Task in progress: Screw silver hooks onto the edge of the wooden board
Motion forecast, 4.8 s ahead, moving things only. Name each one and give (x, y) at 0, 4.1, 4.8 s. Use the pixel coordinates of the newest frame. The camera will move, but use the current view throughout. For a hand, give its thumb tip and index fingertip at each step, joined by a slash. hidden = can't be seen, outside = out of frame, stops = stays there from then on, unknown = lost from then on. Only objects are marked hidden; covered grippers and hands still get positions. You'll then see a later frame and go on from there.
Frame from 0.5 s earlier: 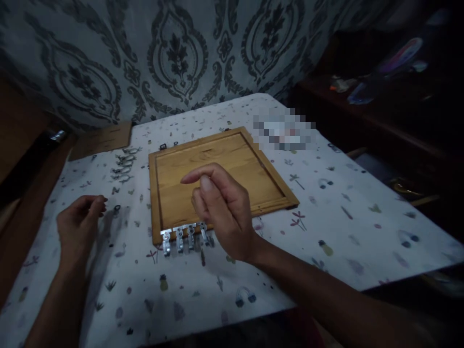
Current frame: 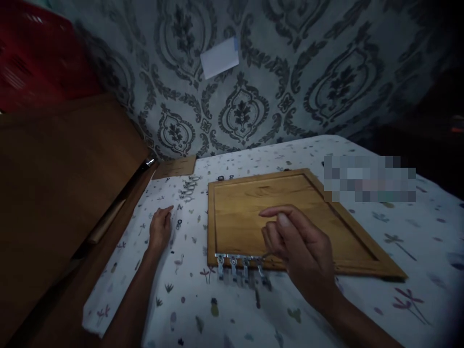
small yellow and black screwdriver: hidden (292, 272) (279, 259)
left hand: (175, 213)/(171, 206) (191, 225)/(189, 221) (241, 234)/(237, 232)
right hand: (277, 214)/(261, 217) (299, 220)/(277, 225) (294, 216)/(281, 219)

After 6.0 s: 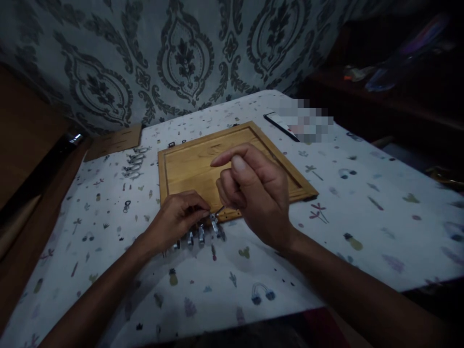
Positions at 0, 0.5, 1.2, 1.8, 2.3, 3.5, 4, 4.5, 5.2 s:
small yellow and black screwdriver: (223, 207) (224, 206) (223, 207) (222, 210) (221, 211) hidden hidden hidden (224, 222)
left hand: (209, 210)/(211, 213) (209, 212)/(213, 216) (210, 213)/(216, 218) (214, 214)/(218, 218) (213, 216)/(219, 216) (216, 216)/(217, 221) (216, 218)/(217, 221) (212, 219)/(218, 219) (188, 202)/(191, 211)
right hand: (231, 155)/(215, 167) (233, 157)/(215, 168) (232, 159)/(216, 169) (229, 160)/(213, 171) (227, 163)/(211, 173) (231, 163)/(209, 176) (230, 163)/(207, 180) (228, 164)/(206, 181) (224, 166)/(207, 182)

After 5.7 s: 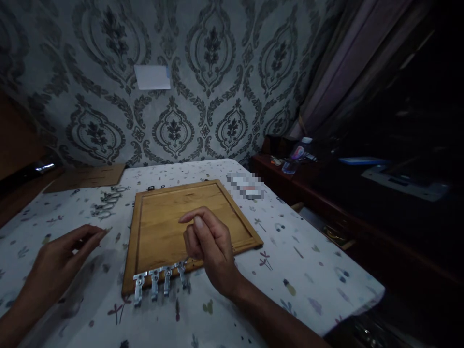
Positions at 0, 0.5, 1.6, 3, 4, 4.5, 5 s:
small yellow and black screwdriver: (189, 257) (187, 257) (180, 255) (188, 259) (189, 258) (187, 256) (192, 253)
left hand: (102, 237)/(102, 236) (83, 234)/(83, 233) (85, 233)/(98, 225) (90, 228)/(92, 233) (162, 255)/(157, 264) (169, 266)/(169, 271) (175, 267)/(180, 270)

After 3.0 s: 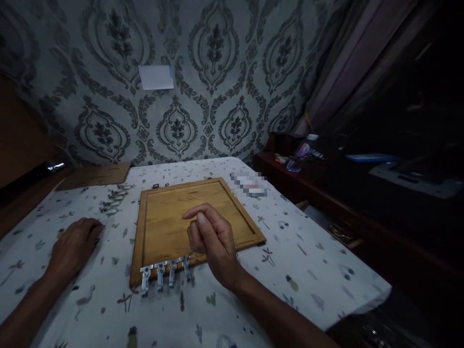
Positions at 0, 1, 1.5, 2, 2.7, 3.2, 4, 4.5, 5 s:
left hand: (99, 225)/(100, 229) (167, 250)/(163, 258) (174, 260)/(174, 265) (180, 262)/(185, 264) (181, 258)/(182, 271) (181, 260)/(179, 275) (185, 258)/(172, 277) (181, 255)/(182, 262) (180, 261)/(188, 261)

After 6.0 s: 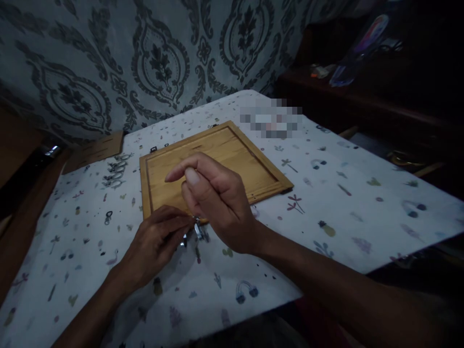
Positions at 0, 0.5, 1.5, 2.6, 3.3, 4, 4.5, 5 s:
left hand: (188, 227)/(198, 224) (186, 222)/(197, 222) (179, 226)/(204, 222) (177, 223)/(196, 217) (174, 236)/(181, 220) (187, 242)/(185, 224) (186, 243)/(183, 223) (202, 274)/(211, 256)

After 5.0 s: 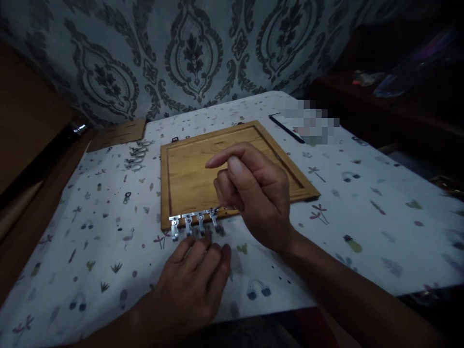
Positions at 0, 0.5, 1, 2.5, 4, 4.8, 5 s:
small yellow and black screwdriver: (221, 206) (222, 206) (221, 204) (229, 200) (214, 189) stops
left hand: (220, 264)/(230, 248) (221, 234)/(209, 212) (221, 228)/(212, 213) (222, 231)/(212, 216) (220, 227)/(213, 214) stops
right hand: (228, 157)/(211, 168) (229, 158)/(212, 167) (228, 159)/(211, 168) (250, 138)/(236, 154) (193, 187)/(195, 184) (201, 183)/(212, 171) (213, 178)/(197, 161)

